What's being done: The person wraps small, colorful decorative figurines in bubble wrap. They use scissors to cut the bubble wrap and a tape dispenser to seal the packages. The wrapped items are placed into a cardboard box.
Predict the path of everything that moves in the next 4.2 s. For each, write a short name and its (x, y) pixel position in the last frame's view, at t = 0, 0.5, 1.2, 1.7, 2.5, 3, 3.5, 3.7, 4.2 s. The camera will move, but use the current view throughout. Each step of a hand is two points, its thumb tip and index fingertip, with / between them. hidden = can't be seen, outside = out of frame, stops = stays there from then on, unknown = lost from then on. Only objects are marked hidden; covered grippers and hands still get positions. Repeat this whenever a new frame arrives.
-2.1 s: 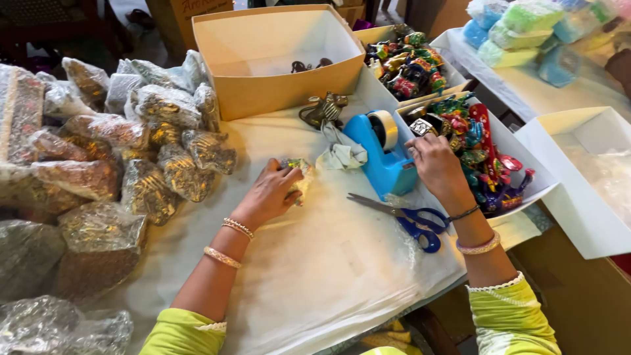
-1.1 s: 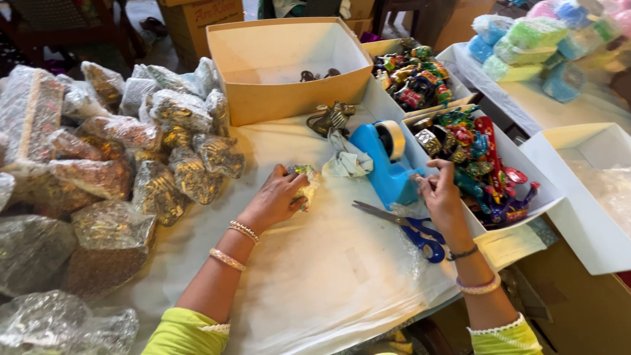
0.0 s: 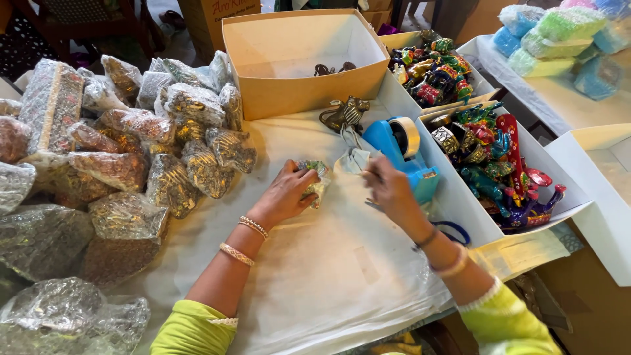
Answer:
left hand: (315, 198)/(317, 179) (314, 200)/(316, 181) (314, 200)/(317, 180) (315, 200)/(318, 180) (314, 198)/(313, 177) (311, 193)/(310, 179) (313, 196)/(309, 179) (312, 195)/(309, 177) (307, 186)/(304, 171)
right hand: (364, 172)/(368, 173) (314, 166)/(320, 161) (323, 173)/(329, 158) (327, 171)/(325, 166) (323, 192)/(320, 176) (318, 193)/(316, 175) (321, 186)/(316, 175) (333, 162)/(325, 153) (430, 162)/(432, 158)

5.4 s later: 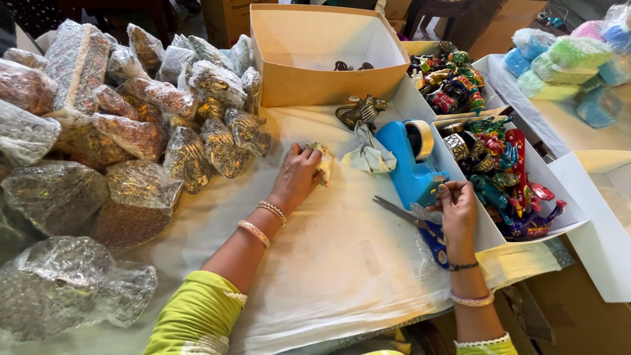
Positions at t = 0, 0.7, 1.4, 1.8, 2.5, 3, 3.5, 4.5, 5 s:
bubble-wrapped green and white figurine: (319, 162) (322, 162) (318, 160) (319, 161) (320, 161) (323, 161) (322, 165) (324, 149) (317, 150)
left hand: (320, 174)/(318, 160) (321, 175)/(319, 157) (320, 176)/(318, 158) (319, 176)/(327, 154) (323, 176)/(325, 157) (318, 169)/(324, 159) (311, 172)/(314, 151) (305, 142)/(307, 131) (314, 154)/(309, 138)
right hand: (440, 185)/(444, 185) (347, 164)/(349, 166) (322, 159)/(328, 155) (326, 164)/(327, 155) (327, 165)/(327, 155) (325, 172)/(325, 158) (331, 172)/(326, 159) (339, 148)/(328, 150) (341, 140)/(323, 148)

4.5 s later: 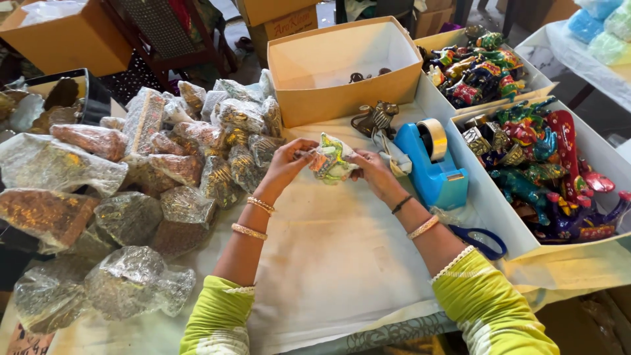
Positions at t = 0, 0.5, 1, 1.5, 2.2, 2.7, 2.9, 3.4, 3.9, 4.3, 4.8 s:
bubble-wrapped green and white figurine: (331, 160) (325, 161) (261, 134) (162, 108) (180, 131) stops
brass lion figurine: (376, 118) (376, 118) (376, 118) (376, 118) (376, 118) (376, 118) (376, 118) (376, 118) (376, 118) (388, 109) (362, 116)
white cloth rag: (394, 158) (394, 158) (394, 158) (394, 158) (394, 158) (394, 158) (394, 158) (394, 158) (387, 137) (385, 137) (419, 107)
left hand: (314, 155)/(316, 145) (321, 166)/(318, 151) (263, 137)/(251, 129) (165, 102)/(136, 101) (178, 120)/(148, 117) (229, 91)/(216, 86) (299, 119)/(290, 119) (340, 161)/(338, 157) (350, 156)/(346, 148) (387, 123)/(382, 90) (373, 126)/(355, 113)
right hand: (348, 156)/(341, 160) (350, 149)/(336, 159) (344, 154)/(330, 167) (341, 160)/(331, 169) (342, 163)/(333, 172) (335, 168)/(331, 172) (331, 175)/(330, 174) (333, 184)/(334, 181) (385, 163)/(381, 152) (376, 161)/(377, 153) (392, 132)/(398, 121)

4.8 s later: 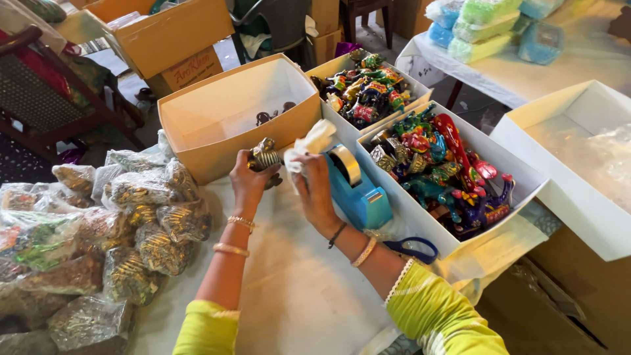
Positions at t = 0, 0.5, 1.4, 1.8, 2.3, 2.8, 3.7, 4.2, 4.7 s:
brass lion figurine: (264, 158) (291, 143) stops
white cloth rag: (309, 146) (301, 163) (362, 123) (315, 166) (324, 197) (325, 204) (259, 278) stops
blue-handled scissors: (402, 247) (402, 247) (420, 236) (341, 230) (341, 230) (276, 239) (304, 222) stops
clear bubble wrap sheet: (374, 231) (374, 231) (336, 219) (318, 213) (267, 198) (246, 183) (265, 203) (277, 192) (268, 205)
left hand: (279, 165)/(257, 156) (301, 163)/(285, 146) (363, 231)/(359, 225) (313, 213)/(310, 207) (241, 188)/(241, 188) (197, 187)/(204, 181) (248, 193)/(237, 191) (264, 206)/(254, 189) (234, 203)/(229, 204)
right hand: (293, 174)/(295, 162) (274, 198)/(265, 192) (326, 150)/(322, 144) (337, 155)/(327, 154) (291, 221)/(287, 189) (286, 249)/(281, 223) (278, 192)/(275, 197) (278, 190)/(279, 187) (288, 176)/(286, 179)

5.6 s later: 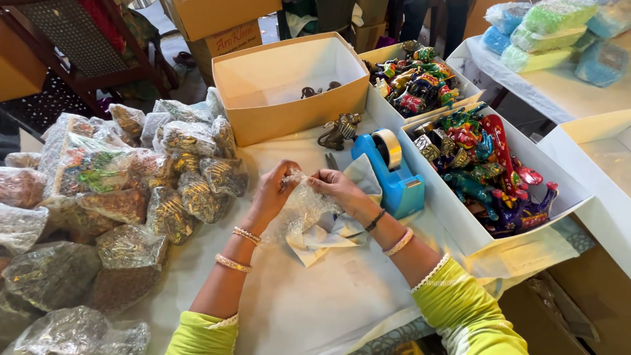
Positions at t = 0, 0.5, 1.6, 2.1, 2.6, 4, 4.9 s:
white cloth rag: (330, 235) (330, 235) (330, 235) (330, 235) (326, 239) (420, 262) (420, 262)
blue-handled scissors: (333, 166) (333, 166) (333, 166) (333, 166) (340, 188) hidden (438, 209)
left hand: (299, 181)/(296, 169) (293, 182)/(290, 169) (294, 181)/(297, 175) (276, 191)/(290, 177) (294, 195)/(291, 191) (297, 198)/(293, 187) (312, 216)/(308, 182)
right hand: (310, 180)/(309, 186) (328, 160)/(322, 166) (325, 163)/(328, 165) (323, 192)/(332, 189) (331, 208)/(340, 199) (429, 186)/(424, 166) (509, 125)/(510, 123)

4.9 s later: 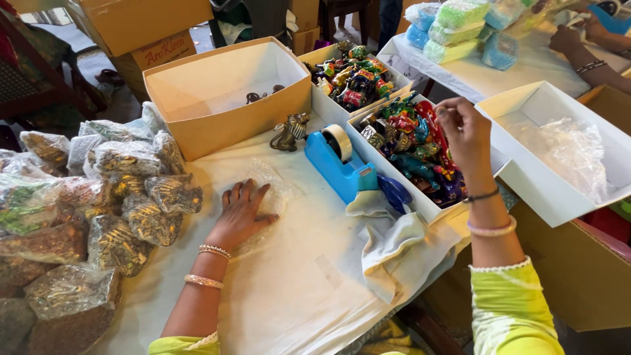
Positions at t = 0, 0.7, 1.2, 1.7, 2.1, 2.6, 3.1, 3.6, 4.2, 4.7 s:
teal painted camel figurine: (416, 170) (416, 170) (421, 164) (426, 156) (435, 141) (303, 163) (248, 186) (289, 161) (454, 122) (455, 133)
left hand: (275, 219)/(267, 185) (276, 220)/(268, 187) (240, 183)/(244, 172) (239, 182)/(246, 176) (235, 179)/(246, 180) (207, 172)/(228, 173) (215, 169)/(226, 168) (216, 183)/(232, 188) (223, 188)/(234, 193) (240, 199)/(240, 196)
right hand: (438, 110)/(439, 109) (419, 165)/(433, 158) (428, 168)/(426, 159) (450, 153)/(445, 147) (464, 132)/(463, 123) (327, 151)/(321, 142) (266, 185)/(265, 182) (308, 159)/(306, 152) (475, 135)/(459, 118) (475, 134)/(460, 127)

